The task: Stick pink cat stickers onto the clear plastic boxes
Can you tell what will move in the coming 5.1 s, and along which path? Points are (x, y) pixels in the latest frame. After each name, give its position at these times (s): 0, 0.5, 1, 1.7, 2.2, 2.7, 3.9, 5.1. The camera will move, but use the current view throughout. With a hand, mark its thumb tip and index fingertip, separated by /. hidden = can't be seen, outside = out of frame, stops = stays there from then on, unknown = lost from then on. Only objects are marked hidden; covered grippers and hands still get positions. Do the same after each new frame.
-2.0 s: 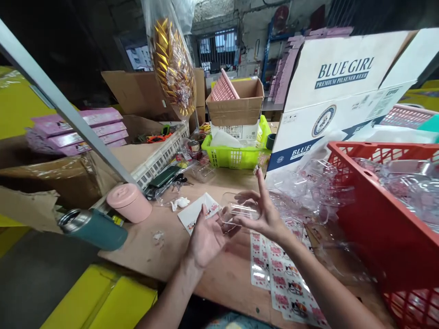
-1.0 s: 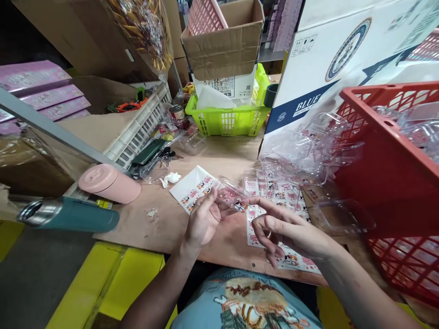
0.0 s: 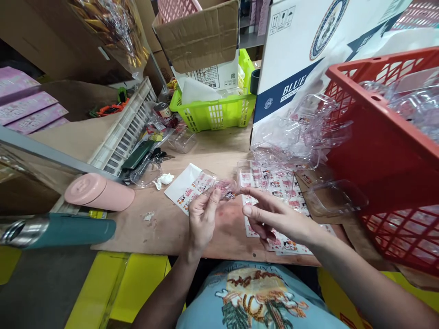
clear plastic box: (219, 187) (241, 188) (309, 111) hidden hidden hidden hidden hidden
pink cat sticker: (225, 192) (239, 197) hidden hidden hidden hidden hidden hidden
partly used sheet of pink cat stickers: (188, 189) (188, 189) (218, 210) (214, 225) (200, 223) (212, 212) (216, 222) (216, 222)
clear plastic box: (182, 140) (182, 140) (182, 140) (182, 140) (182, 140) (182, 140) (188, 143) (201, 170)
pink cat sticker: hidden hidden hidden hidden (194, 196) (216, 185) (227, 145) (203, 124)
left hand: (219, 190)/(225, 185) (224, 195)/(230, 188) (222, 199)/(222, 178) (197, 199)/(198, 193) (191, 196)/(195, 197) (198, 188)/(199, 189) (190, 150)/(190, 143) (197, 175)/(198, 163)
right hand: (244, 208)/(237, 188) (250, 200)/(257, 159) (276, 125)/(276, 97) (209, 190)/(198, 179) (196, 200)/(186, 200) (224, 188)/(219, 190) (233, 183)/(231, 158) (209, 179)/(209, 133)

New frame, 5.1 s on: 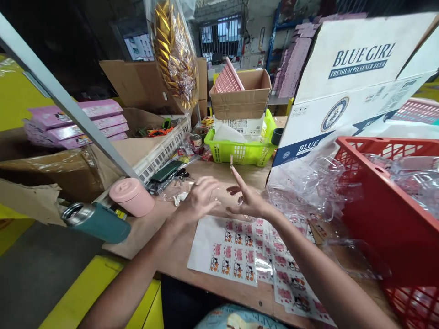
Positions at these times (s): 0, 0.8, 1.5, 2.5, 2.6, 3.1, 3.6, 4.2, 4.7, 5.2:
partly used sheet of pink cat stickers: (224, 249) (224, 249) (224, 249) (224, 249) (224, 249) (224, 249) (223, 250) (225, 258) (220, 256) (229, 255)
clear plastic box: (218, 196) (241, 215) (242, 214) (255, 213) (262, 213) (342, 153) hidden hidden hidden hidden
pink cat sticker: (232, 160) (243, 218) (243, 219) (253, 221) (258, 220) hidden hidden hidden hidden hidden
pink cat sticker: hidden hidden hidden hidden hidden hidden hidden hidden (225, 227) (245, 218)
left hand: (218, 199)/(221, 189) (245, 225)/(246, 215) (245, 226)/(247, 216) (250, 220)/(251, 219) (256, 223)/(257, 219) (218, 198)/(219, 188) (224, 227)/(223, 220) (218, 236)/(216, 235) (219, 239)/(221, 232) (212, 235)/(213, 230)
right hand: (227, 206)/(235, 167) (263, 237)/(248, 219) (259, 233)/(246, 222) (251, 226)/(266, 197) (257, 225)/(267, 197) (312, 161)/(316, 149) (231, 234)/(227, 212) (229, 228)/(233, 235) (221, 237)/(220, 232) (250, 215)/(248, 221)

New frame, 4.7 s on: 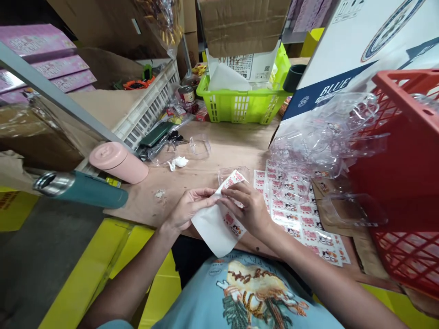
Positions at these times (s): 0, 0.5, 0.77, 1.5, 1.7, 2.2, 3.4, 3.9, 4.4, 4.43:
partly used sheet of pink cat stickers: (221, 218) (230, 215) (181, 206) (181, 206) (187, 204) (225, 212) stops
clear plastic box: (199, 147) (199, 147) (199, 147) (199, 147) (199, 147) (197, 150) (233, 162) (237, 171) stops
pink cat sticker: (225, 190) (248, 179) (248, 178) (237, 189) (302, 159) (281, 149) (237, 170) (239, 175) stops
left hand: (219, 201)/(221, 195) (212, 198)/(212, 193) (224, 179)/(242, 194) (233, 202)/(236, 186) (215, 199)/(205, 174) (204, 155)/(202, 149) (229, 172)/(230, 167) (235, 179)/(238, 176) stops
right hand: (222, 199)/(220, 195) (254, 176)/(251, 182) (252, 190)/(245, 189) (244, 184)/(241, 185) (301, 169)/(300, 163) (282, 191)/(288, 157) (260, 201)/(249, 178) (262, 199)/(252, 180) (259, 195)/(248, 181) (259, 195)/(248, 181)

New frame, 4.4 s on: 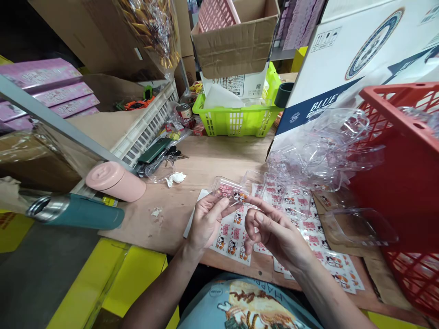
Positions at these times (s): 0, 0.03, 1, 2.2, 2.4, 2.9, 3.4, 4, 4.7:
partly used sheet of pink cat stickers: (222, 230) (222, 230) (222, 230) (223, 224) (231, 230) (220, 244) (214, 241) (209, 240) (216, 227)
pink cat sticker: hidden hidden hidden hidden hidden hidden (223, 198) (219, 200) (243, 182)
left hand: (231, 200)/(234, 194) (231, 200)/(234, 194) (226, 190)/(232, 192) (229, 203)/(225, 201) (226, 207)/(222, 203) (219, 204)/(220, 201) (218, 204)/(218, 201) (212, 211)/(212, 208) (210, 202)/(210, 196)
right hand: (255, 216)/(244, 200) (255, 216)/(244, 199) (250, 209)/(241, 195) (281, 173)/(279, 149) (240, 205)/(234, 184) (223, 210)/(219, 190) (228, 204)/(220, 198) (224, 204)/(218, 199) (250, 178)/(247, 183)

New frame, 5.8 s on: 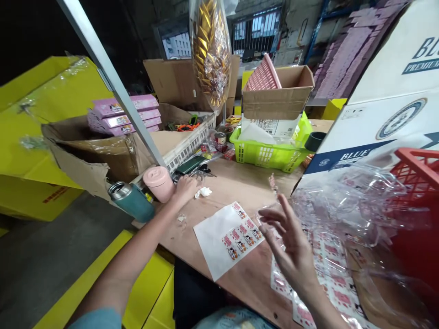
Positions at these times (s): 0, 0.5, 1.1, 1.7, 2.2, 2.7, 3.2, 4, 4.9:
clear plastic box: (190, 184) (191, 183) (253, 226) (258, 219) (257, 218) (258, 217) (258, 220) hidden hidden
pink cat sticker: (273, 183) (266, 197) (278, 177) (264, 221) (260, 220) (259, 219) (261, 224) hidden hidden
bunch of clear plastic boxes: hidden hidden hidden hidden hidden hidden hidden outside (365, 210)
left hand: (200, 185)/(197, 186) (201, 176)/(200, 182) (256, 240)/(266, 234) (257, 226)/(260, 216) (258, 226)/(260, 215) (257, 225)/(259, 216) (254, 220)/(255, 219) (407, 165)/(402, 140) (355, 209)/(387, 176)
right hand: (268, 228)/(285, 196) (264, 238)/(274, 204) (250, 222)/(274, 185) (318, 264)/(274, 227) (310, 257)/(272, 228) (302, 250)/(270, 226) (273, 255)/(276, 224) unknown

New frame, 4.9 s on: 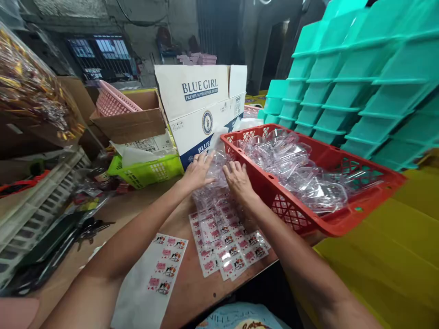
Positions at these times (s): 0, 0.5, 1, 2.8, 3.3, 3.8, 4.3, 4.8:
bunch of clear plastic boxes: (217, 178) (271, 135) hidden hidden hidden hidden hidden hidden
bunch of clear plastic boxes: hidden hidden (212, 197) (210, 211) (299, 182) hidden hidden hidden
bunch of clear plastic boxes: hidden hidden hidden hidden (229, 172) (215, 180) (221, 181) (256, 126)
left hand: (216, 179)/(216, 154) (262, 139)/(260, 117) (208, 211)/(208, 196) (213, 240)/(213, 241) (232, 195)/(234, 192) (229, 163)/(229, 155) (212, 193)/(215, 178) (260, 125)/(248, 106)
right hand: (225, 176)/(218, 170) (289, 136)/(296, 122) (254, 222)/(247, 227) (219, 219)/(219, 206) (296, 206)/(308, 178) (263, 208)/(257, 186) (243, 197)/(234, 186) (282, 174)/(280, 168)

